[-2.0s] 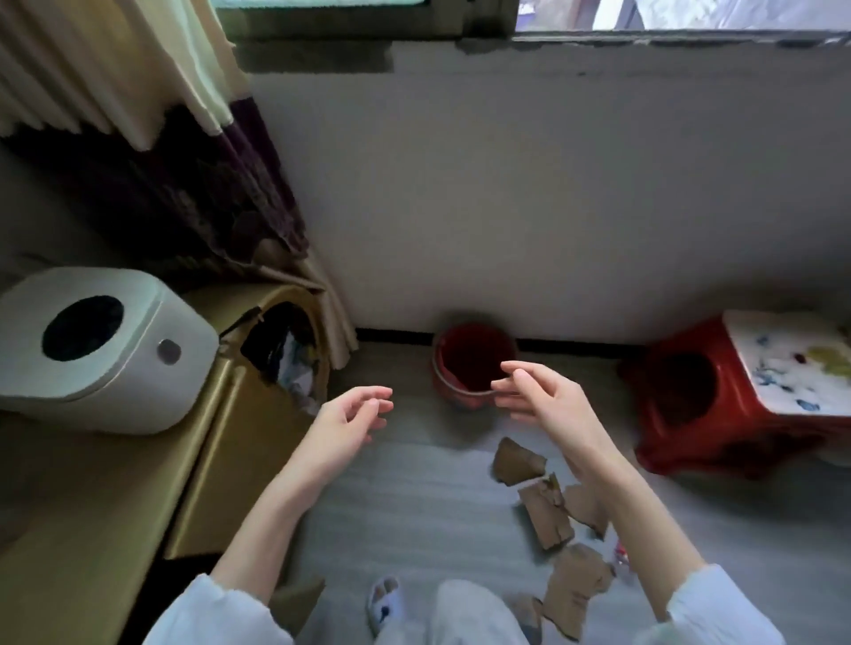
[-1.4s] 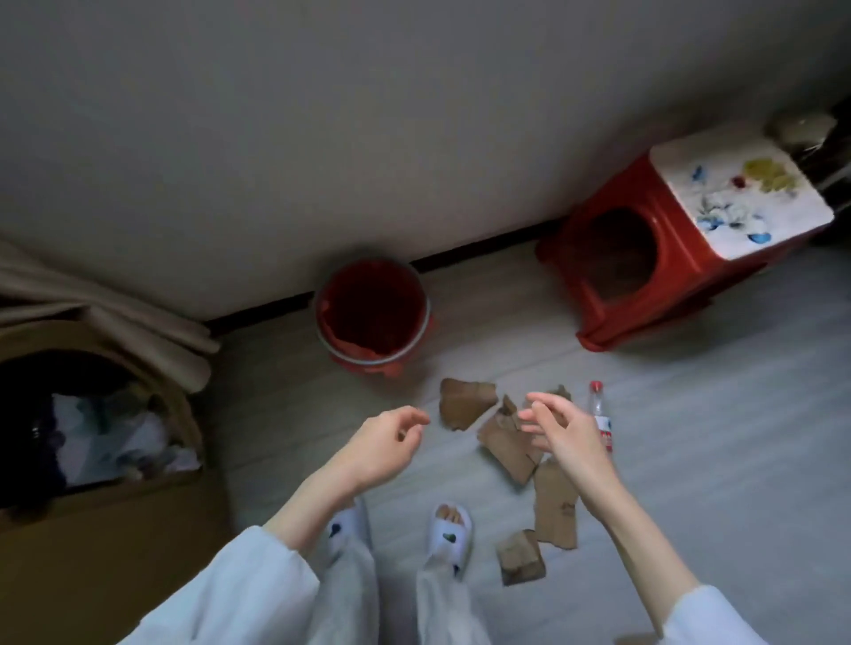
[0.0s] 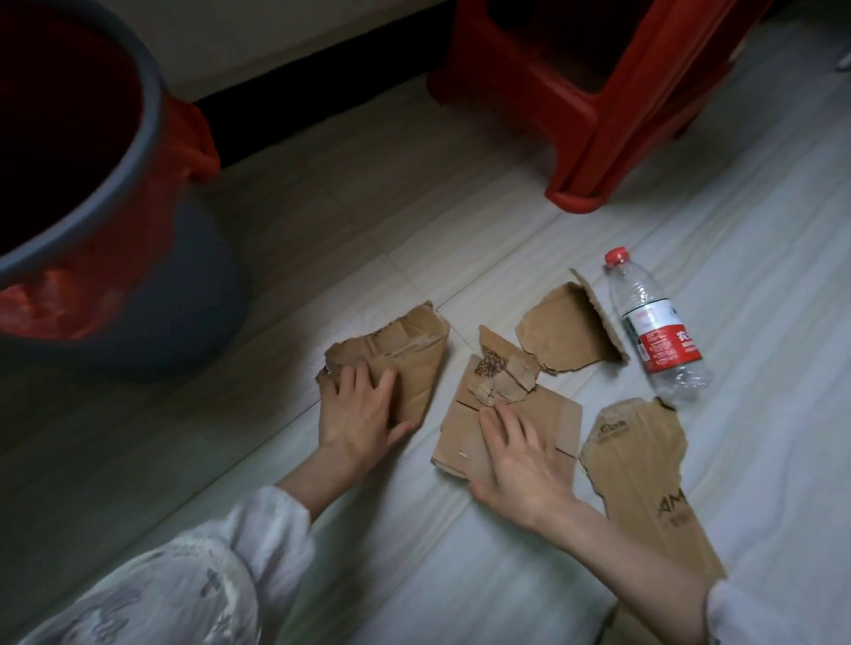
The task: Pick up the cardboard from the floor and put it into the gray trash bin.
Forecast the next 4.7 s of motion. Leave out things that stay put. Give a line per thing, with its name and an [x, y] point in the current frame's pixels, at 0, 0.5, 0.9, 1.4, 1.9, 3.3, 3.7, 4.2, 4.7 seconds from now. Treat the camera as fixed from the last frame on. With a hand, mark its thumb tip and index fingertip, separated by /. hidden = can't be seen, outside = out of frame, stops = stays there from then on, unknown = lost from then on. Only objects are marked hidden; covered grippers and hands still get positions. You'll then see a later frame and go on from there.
gray trash bin with red liner: [86, 193] [86, 193] [86, 193] [86, 193] [86, 193] [200, 179] [316, 221] [344, 287] [363, 212]
flat torn cardboard piece: [390, 362] [376, 355] [393, 269] outside [120, 201] [190, 282] [200, 368] hidden hidden
large folded cardboard piece: [505, 428] [514, 423] [473, 411] [269, 173] [338, 168] [225, 155] [276, 300] [290, 344] [371, 263]
left hand: [418, 418]/[388, 374] [395, 411]/[381, 364] [346, 324]/[354, 284] outside [32, 317]/[59, 222] [203, 342]/[212, 317] [122, 370]/[143, 333] [178, 263]/[176, 217] [159, 165]/[166, 184]
right hand: [463, 479]/[479, 402] [502, 465]/[489, 405] [530, 367]/[509, 337] [367, 110]/[314, 40] [449, 128]/[396, 38] [252, 179]/[192, 169] [227, 372]/[252, 296] [342, 322]/[317, 288] [384, 341]/[375, 293]

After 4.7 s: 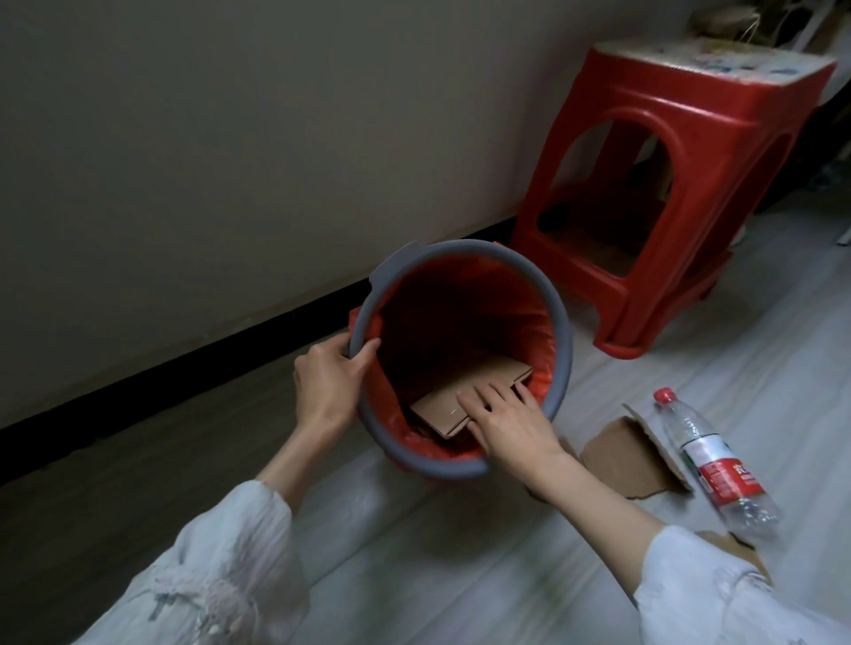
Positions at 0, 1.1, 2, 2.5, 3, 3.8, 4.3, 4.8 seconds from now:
gray trash bin with red liner: [460, 356] [471, 306] [491, 316] [470, 319] [481, 335] [479, 325] [487, 332] [489, 345]
large folded cardboard piece: [468, 392] [457, 333] stops
small crumpled cardboard scrap: [562, 480] [562, 480] [552, 470] [609, 435] [475, 364] hidden hidden hidden
rounded cardboard piece with bent flap: [634, 457] [634, 457] [634, 457] [634, 457] [634, 457] [626, 453] [687, 366] [468, 385]
long cardboard piece with black lettering: [734, 552] [734, 552] [734, 552] [734, 552] [734, 552] [734, 552] [734, 552] [743, 595]
left hand: [375, 335]/[371, 343] [417, 354]/[388, 310] [474, 400]/[447, 382] [453, 406]/[428, 388] [444, 429]/[422, 408] [452, 419]/[425, 397] [458, 426]/[430, 402] [439, 440]/[420, 410]
right hand: [478, 452]/[472, 414] [465, 407]/[447, 387] [548, 523]/[556, 475] [617, 447]/[619, 431] [493, 379]/[473, 344] [674, 467]/[669, 455] [756, 397]/[749, 379] [494, 358]/[473, 341]

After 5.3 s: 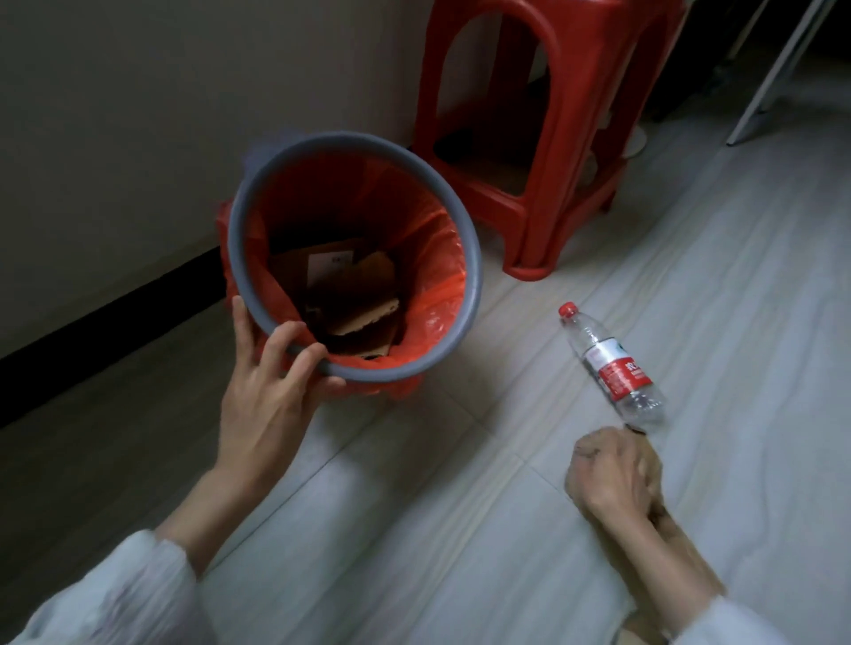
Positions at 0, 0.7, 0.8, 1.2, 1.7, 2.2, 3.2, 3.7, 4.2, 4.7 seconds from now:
gray trash bin with red liner: [354, 259] [376, 263] [374, 263] [352, 267] [357, 277] [366, 281] [323, 267] [349, 283] [370, 271] [467, 294]
long cardboard piece with black lettering: [638, 505] [563, 497] [560, 498] [521, 289] [345, 283] [485, 348] stops
narrow tapered cardboard scrap: hidden [503, 426] [503, 426] [503, 426] [503, 426] [525, 468] [433, 316] hidden hidden hidden
left hand: [340, 367]/[315, 351] [362, 370]/[333, 352] [361, 370]/[333, 353] [339, 373]/[315, 357] [323, 387]/[308, 365] [330, 399]/[310, 374] [300, 383]/[280, 361] [299, 399]/[288, 365] [287, 345]/[282, 329] [375, 344]/[365, 325]
right hand: [581, 453]/[602, 435] [505, 480]/[520, 431] [509, 454]/[510, 432] [549, 242]/[562, 240] [395, 285]/[377, 270] [528, 453]/[549, 439] [463, 315]/[454, 312] [352, 403]/[363, 366] [419, 391]/[412, 390] [577, 496]/[576, 476]

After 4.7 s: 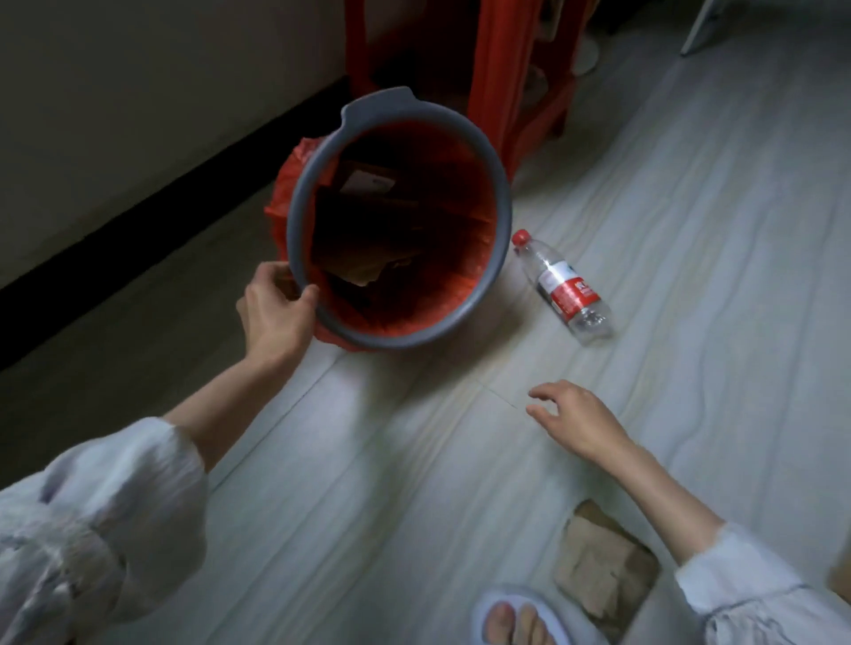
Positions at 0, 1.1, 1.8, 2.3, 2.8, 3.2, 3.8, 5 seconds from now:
gray trash bin with red liner: [398, 222] [409, 231] [434, 248] [453, 253] [480, 253] [511, 234] [511, 204] [562, 219]
corrugated cardboard scrap: [605, 568] [620, 616] [563, 440] [438, 256] [472, 264] [534, 251] stops
folded cardboard with purple label: [842, 576] [842, 576] [842, 576] [842, 576] [842, 576] [842, 576] [842, 576] outside
left hand: [308, 282]/[295, 265] [335, 323]/[316, 307] [359, 325]/[344, 308] [358, 323]/[344, 301] [382, 324]/[368, 302] [425, 299]/[390, 265] [466, 295]/[433, 268] [502, 305]/[476, 266]
right hand: [525, 408]/[526, 391] [596, 560]/[589, 508] [577, 396]/[572, 388] [466, 243]/[463, 239] [469, 282]/[461, 283] [686, 298]/[661, 284] [775, 522]/[823, 539] [695, 545]/[708, 515]

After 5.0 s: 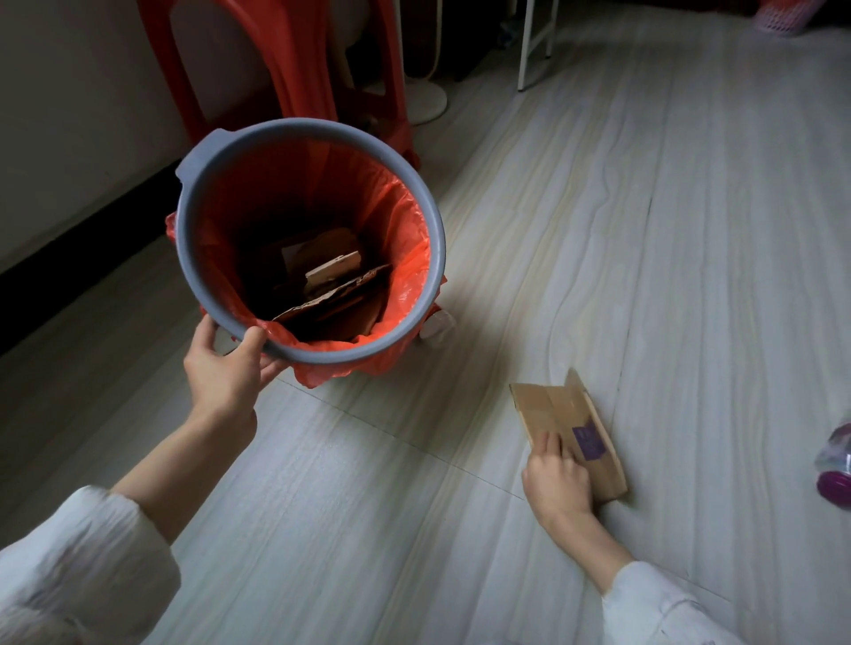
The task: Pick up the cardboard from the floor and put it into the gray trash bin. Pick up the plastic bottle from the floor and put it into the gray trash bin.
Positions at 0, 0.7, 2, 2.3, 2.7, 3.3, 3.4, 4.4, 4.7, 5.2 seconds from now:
gray trash bin with red liner: [310, 243] [321, 264] [322, 281] [326, 280] [310, 279] [209, 258] [189, 250] [254, 238] [238, 250] [239, 269]
folded cardboard with purple label: [572, 436] [380, 206] [310, 279] [320, 291] [310, 314] [243, 286] [251, 276] stops
plastic bottle with red cap and label: [436, 323] [436, 323] [436, 323] [436, 323] [436, 323] [436, 323] [436, 323] [412, 307] [410, 263] [329, 232]
left hand: [263, 328]/[238, 297] [260, 343]/[230, 307] [229, 345]/[211, 303] [230, 338]/[210, 292] [212, 337]/[191, 297] [155, 349]/[143, 327] [148, 342]/[135, 324] [212, 327]/[183, 310] [188, 338]/[154, 320] [178, 349]/[146, 324]
right hand: [541, 518]/[547, 486] [479, 280]/[457, 253] [338, 294]/[328, 217] [334, 287]/[345, 254] [324, 329]/[341, 313] [238, 283]/[230, 268] [236, 269]/[227, 262] [409, 325]/[416, 331] [402, 305]/[402, 292] [322, 198]/[325, 218]

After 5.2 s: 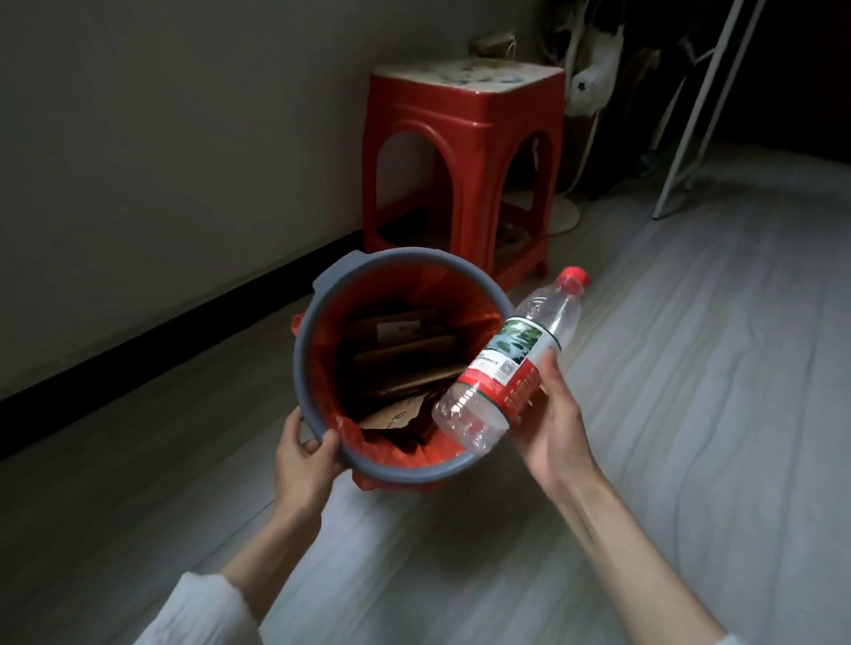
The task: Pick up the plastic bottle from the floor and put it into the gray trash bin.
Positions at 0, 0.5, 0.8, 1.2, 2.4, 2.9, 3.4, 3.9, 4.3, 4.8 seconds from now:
gray trash bin with red liner: [406, 366] [404, 369] [403, 365] [415, 363] [404, 357] [406, 350] [451, 361] [759, 403] outside outside
plastic bottle with red cap and label: [511, 363] [425, 323] [359, 400] [370, 388] [392, 350] [363, 367] [405, 387] stops
left hand: [340, 429]/[319, 396] [328, 435]/[313, 406] [327, 433]/[311, 402] [341, 427]/[327, 395] [328, 426]/[316, 395] [340, 419]/[328, 386] [400, 435]/[378, 392] [660, 452]/[649, 408] [806, 493]/[799, 450] [748, 472]/[749, 442]
right hand: [534, 349]/[503, 344] [400, 347]/[435, 315] [394, 355]/[416, 334] [361, 428]/[384, 405] [391, 359]/[399, 337] [360, 407]/[362, 358] [540, 392]/[531, 377] outside outside outside

